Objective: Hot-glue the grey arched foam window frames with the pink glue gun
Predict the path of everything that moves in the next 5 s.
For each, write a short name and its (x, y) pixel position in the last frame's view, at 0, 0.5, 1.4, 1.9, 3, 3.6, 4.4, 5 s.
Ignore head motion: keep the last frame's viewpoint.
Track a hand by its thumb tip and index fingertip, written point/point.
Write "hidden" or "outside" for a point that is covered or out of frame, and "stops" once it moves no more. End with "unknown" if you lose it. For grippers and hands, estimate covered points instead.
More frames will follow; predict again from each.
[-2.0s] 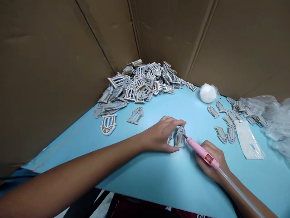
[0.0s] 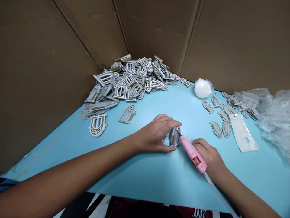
pink hot glue gun: (193, 155) (213, 135) (212, 134) (203, 142) (198, 152) (198, 151) (208, 138) (211, 138)
grey arched foam window frame: (175, 137) (173, 138) (173, 132) (171, 133) (176, 139) (175, 139) (173, 140) (191, 135)
left hand: (175, 148)/(182, 127) (175, 146)/(178, 131) (170, 141)/(170, 130) (167, 146)/(173, 126) (175, 150)/(182, 132) (174, 150)/(181, 131) (172, 155)/(182, 131) (160, 120)/(163, 121)
right hand: (196, 152)/(190, 153) (210, 137)/(207, 136) (207, 136)/(206, 135) (199, 142)/(198, 144) (195, 151)/(200, 158) (196, 150)/(200, 158) (205, 140)/(202, 140) (206, 138)/(205, 140)

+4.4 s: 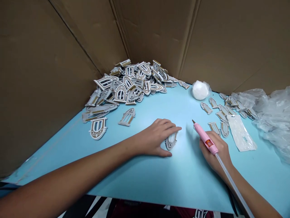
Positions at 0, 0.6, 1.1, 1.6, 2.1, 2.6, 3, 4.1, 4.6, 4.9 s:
pink hot glue gun: (206, 139) (209, 138) (209, 138) (208, 137) (210, 138) (198, 153) (197, 157) (197, 156) (199, 145) (206, 142)
grey arched foam window frame: (171, 140) (189, 136) stops
grey arched foam window frame: (153, 151) (153, 151) (154, 146) (156, 141) (172, 137) (173, 135) (175, 141) (175, 140) (174, 139) (171, 143)
left hand: (171, 156)/(180, 132) (159, 121)/(162, 123) (146, 159)/(164, 132) (150, 150)/(156, 137) (170, 150)/(173, 130) (168, 147)/(178, 121) (170, 154)/(181, 127) (172, 152)/(182, 126) (172, 151)/(181, 127) (171, 154)/(179, 135)
right hand: (203, 141)/(200, 141) (204, 139)/(203, 140) (204, 139)/(203, 140) (203, 138)/(202, 140) (204, 138)/(203, 139) (194, 151)/(195, 157) (193, 152)/(198, 163) (194, 154)/(198, 162) (200, 148)/(196, 151) (204, 143)/(201, 142)

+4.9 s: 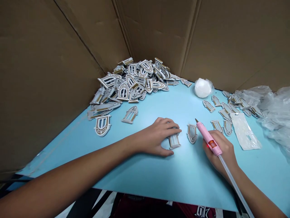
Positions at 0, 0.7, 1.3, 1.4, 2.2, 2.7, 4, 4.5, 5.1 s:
pink hot glue gun: (209, 139) (211, 139) (207, 140) (207, 140) (198, 152) (199, 152) (209, 137) (241, 132) (264, 149)
grey arched foam window frame: (174, 140) (174, 139) (172, 134) (172, 134) (176, 139) (176, 139) (172, 134) stops
left hand: (173, 151)/(181, 133) (167, 140)/(176, 131) (169, 147)/(167, 132) (169, 147)/(168, 130) (172, 151)/(180, 133) (172, 151)/(181, 133) (174, 141)/(178, 127) (161, 114)/(161, 116) (167, 119)/(166, 119)
right hand: (206, 140)/(204, 139) (207, 138)/(204, 139) (204, 142)/(200, 140) (204, 142)/(200, 140) (194, 151)/(199, 157) (195, 151)/(201, 158) (206, 139)/(203, 138) (226, 131)/(229, 134) (252, 148)/(256, 153)

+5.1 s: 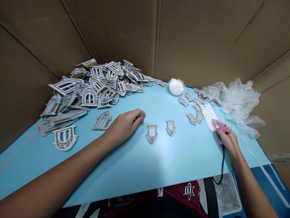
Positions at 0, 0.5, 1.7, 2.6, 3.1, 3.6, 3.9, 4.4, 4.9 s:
stack of grey foam window frames: (195, 118) (195, 118) (192, 117) (194, 114) (191, 116) (191, 117) (194, 111) (190, 108) (186, 121)
bunch of grey foam window frames: (186, 100) (186, 100) (186, 100) (193, 99) (196, 97) (198, 99) (198, 103) (199, 98) (201, 101)
left hand: (144, 118)/(143, 119) (147, 121)/(145, 125) (164, 120)/(172, 107) (192, 103)/(192, 100) (194, 101)/(194, 98) (196, 102)/(196, 100) (197, 105)/(197, 103) (195, 98)/(197, 97) (200, 103)/(200, 101)
right hand: (216, 129)/(219, 132) (219, 142)/(227, 137) (190, 119)/(195, 112) (197, 119)/(195, 113) (194, 120)/(192, 117) (192, 120)/(193, 115) (195, 116)/(195, 111) (195, 110)/(193, 103) (195, 122)/(189, 119)

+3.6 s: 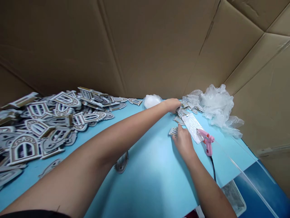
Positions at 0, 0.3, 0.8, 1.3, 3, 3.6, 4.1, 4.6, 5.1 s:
grey arched foam window frame: hidden hidden hidden hidden hidden hidden hidden (125, 168) (134, 167)
grey arched foam window frame: (121, 163) (121, 163) (121, 163) (121, 163) (121, 163) (121, 163) (121, 163) (128, 163) (135, 162)
stack of grey foam window frames: (174, 132) (176, 125) (171, 122) (168, 140) (201, 106) (189, 101) stops
left hand: (178, 114)/(177, 111) (179, 117)/(179, 114) (175, 110)/(178, 108) (182, 114)/(182, 111) (189, 99)/(189, 94) (184, 91)/(184, 90) (120, 109)/(134, 107) (124, 188)/(122, 159) (128, 168)/(135, 156)
right hand: (176, 136)/(176, 130) (178, 131)/(177, 124) (176, 124)/(174, 116) (178, 139)/(172, 137) (201, 111)/(202, 107) (192, 91)/(194, 94) (136, 148)/(127, 147) (125, 178)/(116, 153) (142, 169)/(133, 165)

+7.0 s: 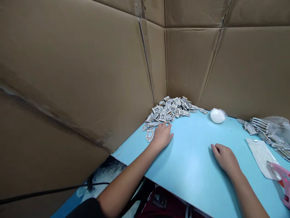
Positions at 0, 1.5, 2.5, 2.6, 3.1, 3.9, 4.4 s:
grey arched foam window frame: hidden (184, 137) (193, 140) (195, 140) stops
grey arched foam window frame: hidden (176, 127) (175, 135) (177, 135) (187, 137) (192, 139) (190, 136)
left hand: (171, 133)/(170, 127) (173, 129)/(178, 131) (174, 138)/(177, 136) (179, 137)/(185, 139) (184, 142)/(189, 141) (195, 146)/(194, 143) (192, 136)/(191, 127)
right hand: (211, 145)/(216, 154) (203, 146)/(202, 143) (197, 148)/(189, 144) (197, 147)/(192, 143) (202, 150)/(203, 149) (200, 146)/(205, 150) (201, 144)/(205, 143)

